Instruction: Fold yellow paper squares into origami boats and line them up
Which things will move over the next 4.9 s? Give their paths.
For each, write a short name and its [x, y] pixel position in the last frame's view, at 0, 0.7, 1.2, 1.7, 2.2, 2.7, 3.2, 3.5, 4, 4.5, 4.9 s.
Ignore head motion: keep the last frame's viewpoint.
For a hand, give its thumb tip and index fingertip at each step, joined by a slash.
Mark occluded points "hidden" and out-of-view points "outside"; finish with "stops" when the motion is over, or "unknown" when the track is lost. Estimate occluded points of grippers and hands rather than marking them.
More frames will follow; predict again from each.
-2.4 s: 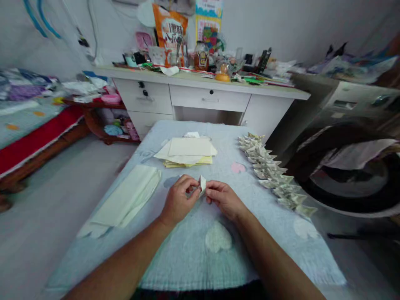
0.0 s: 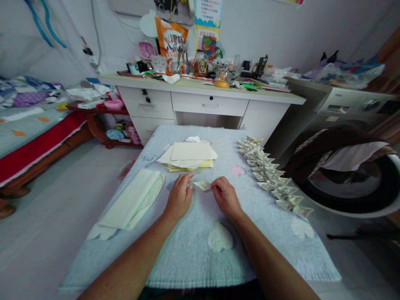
pale yellow origami boat: [202, 186] [264, 147] [254, 142] [255, 141] hidden hidden hidden hidden hidden hidden hidden
pale yellow paper square: [184, 163] [184, 163] [184, 163] [184, 163] [184, 163] [184, 163] [185, 162] [184, 162] [184, 162] [201, 177] [212, 184]
left hand: [190, 187]/[195, 175] [194, 192]/[199, 180] [193, 192]/[199, 180] [194, 193]/[200, 181] [194, 193]/[200, 182] [194, 193]/[200, 183] [187, 183]/[188, 174] [188, 182]/[185, 169] [186, 180]/[174, 167] [199, 194]/[204, 193] [195, 193]/[201, 193]
right hand: [216, 189]/[211, 190] [269, 146]/[264, 145] [260, 145]/[255, 144] [263, 152]/[258, 152] [270, 158]/[265, 157] [250, 158]/[245, 158] [204, 165]/[199, 161] [197, 166]/[193, 167] [204, 164]/[199, 164] [219, 194]/[213, 191] [232, 192]/[226, 176]

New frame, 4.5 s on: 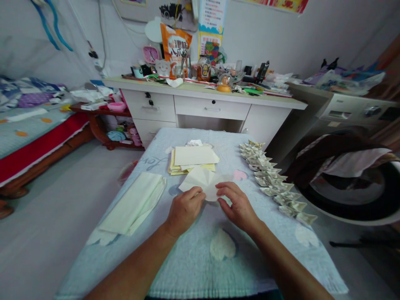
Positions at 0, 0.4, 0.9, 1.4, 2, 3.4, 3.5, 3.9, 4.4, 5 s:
pale yellow paper square: [203, 182] [215, 189] [212, 192] [213, 190] [213, 192] [210, 192] [210, 192] [216, 193] [216, 200] [214, 201]
left hand: [201, 199]/[206, 197] [197, 198]/[203, 198] [200, 205]/[206, 203] [202, 198]/[197, 178] [200, 198]/[202, 188] [201, 195]/[196, 186] [201, 195]/[198, 186] [202, 195]/[200, 175] [203, 190]/[202, 197] [202, 189]/[199, 195]
right hand: [221, 200]/[216, 196] [235, 197]/[229, 181] [227, 201]/[223, 201] [226, 196]/[227, 182] [226, 195]/[225, 186] [220, 205]/[212, 196] [220, 205]/[212, 196] [222, 193]/[231, 173] [226, 193]/[229, 195] [225, 195]/[227, 196]

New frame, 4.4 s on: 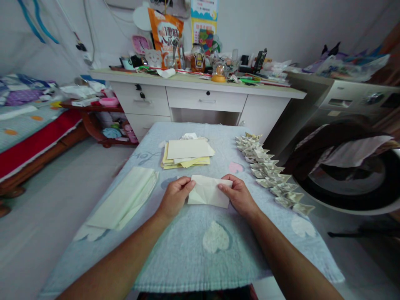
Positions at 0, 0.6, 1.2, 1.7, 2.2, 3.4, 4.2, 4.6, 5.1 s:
left hand: [196, 183]/[194, 190] [195, 182]/[192, 188] [194, 181]/[194, 187] [193, 181]/[193, 187] [193, 181]/[193, 187] [194, 187]/[195, 183] [197, 210]/[200, 192] [194, 210]/[201, 193] [191, 211]/[201, 193]
right hand: [219, 185]/[222, 187] [218, 187]/[220, 189] [218, 186]/[221, 190] [217, 187]/[222, 191] [217, 187]/[221, 191] [218, 189]/[219, 181] [203, 206]/[211, 194] [196, 207]/[208, 188] [220, 208]/[229, 179]

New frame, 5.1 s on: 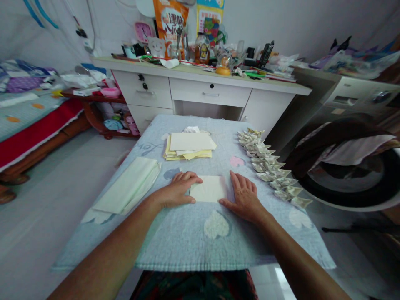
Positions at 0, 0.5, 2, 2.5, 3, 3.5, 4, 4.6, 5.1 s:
pale yellow paper square: [208, 188] [209, 189] [202, 168] [205, 174] [205, 177] stops
left hand: [193, 200]/[203, 184] [189, 200]/[203, 185] [199, 173]/[193, 160] [199, 175]/[199, 166] [197, 183]/[199, 168] [193, 191]/[198, 186] [197, 187]/[198, 189] [195, 189]/[197, 187] [197, 185]/[197, 187]
right hand: [221, 199]/[231, 172] [225, 190]/[223, 174] [219, 187]/[211, 171] [211, 193]/[204, 188] [211, 196]/[208, 194] [210, 196]/[210, 195] [208, 193]/[212, 193] [209, 190]/[212, 192] [211, 187]/[214, 189]

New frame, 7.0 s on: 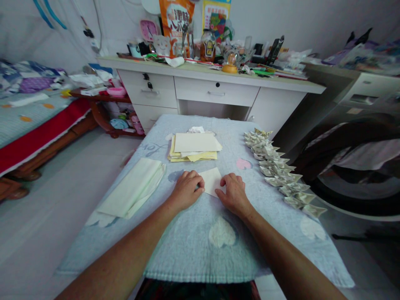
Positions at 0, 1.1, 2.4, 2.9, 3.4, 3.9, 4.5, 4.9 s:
pale yellow paper square: [211, 182] [210, 181] [215, 185] [215, 183] [215, 181] [213, 177] [213, 191] [211, 193]
left hand: [202, 189]/[203, 189] [197, 184]/[202, 186] [201, 188]/[202, 187] [203, 188]/[204, 184] [204, 186]/[197, 163] [202, 177]/[199, 168] [204, 186]/[210, 181] [205, 189]/[210, 182]
right hand: [218, 190]/[221, 186] [213, 205]/[206, 196] [231, 224]/[224, 205] [223, 183]/[224, 169] [220, 180]/[220, 169] [215, 187]/[213, 184] [221, 180]/[221, 180] [218, 188]/[212, 186]

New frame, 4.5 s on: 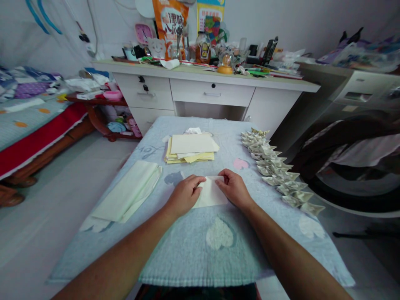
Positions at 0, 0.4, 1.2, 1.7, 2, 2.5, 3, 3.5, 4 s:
right hand: [217, 181]/[218, 180] [215, 188]/[209, 187] [212, 193]/[207, 191] [211, 195]/[208, 193] [211, 195]/[208, 192] [213, 198]/[207, 192] [214, 199]/[207, 191] [214, 198]/[207, 192] [222, 205]/[212, 196]

